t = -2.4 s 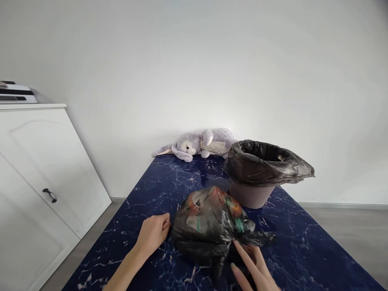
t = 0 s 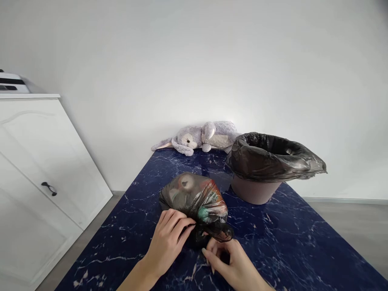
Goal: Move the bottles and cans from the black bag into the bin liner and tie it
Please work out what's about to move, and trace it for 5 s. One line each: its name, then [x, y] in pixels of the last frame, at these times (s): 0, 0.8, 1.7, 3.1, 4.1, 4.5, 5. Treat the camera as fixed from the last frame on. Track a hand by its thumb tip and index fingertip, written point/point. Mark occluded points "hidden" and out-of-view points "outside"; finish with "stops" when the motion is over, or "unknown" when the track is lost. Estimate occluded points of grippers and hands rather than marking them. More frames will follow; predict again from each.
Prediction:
black plastic bag: [195, 206] [197, 212] [193, 233] [196, 227] [182, 243] stops
clear bottle with teal cap: hidden hidden [188, 248] [193, 239] [137, 231] [106, 226] [120, 201]
left hand: [190, 225]/[195, 224] [185, 222]/[192, 223] [169, 200]/[169, 188] [188, 240]/[180, 233] unknown
right hand: [201, 247]/[205, 255] [203, 255]/[206, 260] outside [236, 217]/[234, 209] [225, 233]/[217, 222] stops

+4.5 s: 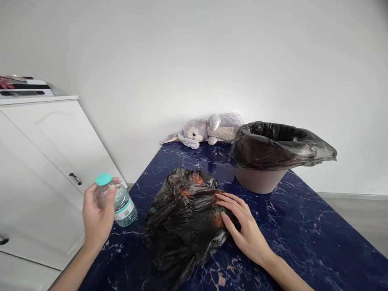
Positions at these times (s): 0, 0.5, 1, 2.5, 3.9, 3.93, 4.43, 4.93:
clear bottle with teal cap: [119, 202] [131, 186] stops
clear bottle with teal cap: hidden hidden hidden hidden [97, 222] [98, 220] [115, 206] [116, 205]
left hand: [113, 187]/[106, 180] [146, 193]/[132, 186] [157, 253]/[168, 239] [160, 214]/[149, 207] [83, 197]/[62, 215] [84, 195]/[64, 213] [105, 181]/[84, 197] [107, 185]/[85, 198]

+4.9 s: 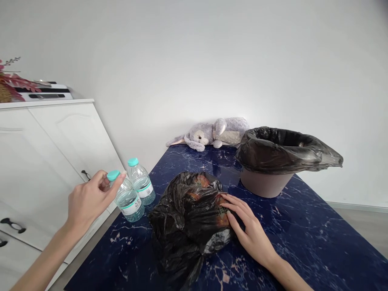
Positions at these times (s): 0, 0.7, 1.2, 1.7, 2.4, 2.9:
black plastic bag: [189, 223] [189, 223] [194, 220] [195, 219] [200, 213] [193, 213]
orange soda can: hidden hidden [225, 211] [225, 211] [210, 220] [208, 227]
left hand: [122, 179]/[104, 190] [139, 225]/[130, 242] [174, 243]/[180, 241] [173, 228]/[191, 216] [195, 216]/[199, 224] [208, 228]/[206, 199]
right hand: [228, 215]/[221, 205] [231, 214]/[223, 205] [237, 205]/[232, 199] [239, 202]/[233, 200] [235, 205]/[231, 200] [224, 221]/[216, 217]

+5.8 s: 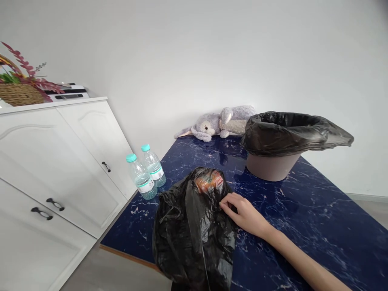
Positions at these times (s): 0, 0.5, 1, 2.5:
black plastic bag: [195, 228] [195, 229] [196, 224] [201, 209]
orange soda can: hidden hidden [126, 243] [134, 207]

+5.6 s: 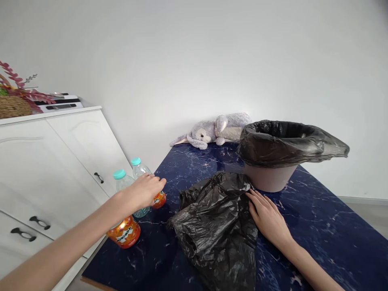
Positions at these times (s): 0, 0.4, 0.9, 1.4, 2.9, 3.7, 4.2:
black plastic bag: [218, 226] [218, 227] [216, 235] [220, 237] [232, 236] [230, 221] [228, 217]
left hand: [151, 198]/[161, 191] [152, 201]/[165, 194] [198, 229]/[202, 212] [216, 236]/[214, 210] [181, 221]/[195, 209] [241, 228]/[244, 205] [201, 202]/[204, 191]
right hand: [250, 204]/[245, 194] [250, 204]/[245, 194] [265, 240]/[253, 228] [248, 255]/[239, 224] unknown

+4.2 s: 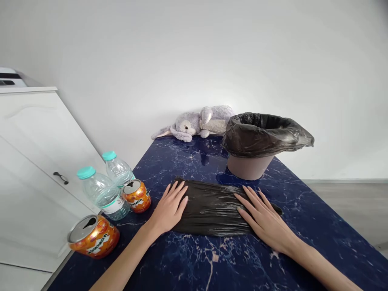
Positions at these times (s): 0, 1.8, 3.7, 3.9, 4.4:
black plastic bag: [215, 210] [278, 229] [264, 233] [261, 221] [267, 216]
left hand: [187, 198]/[190, 186] [273, 263]/[278, 237] [240, 215]/[237, 219] [232, 205]/[228, 198] [220, 195]/[220, 198]
right hand: [241, 213]/[235, 195] [321, 232]/[323, 214] unknown

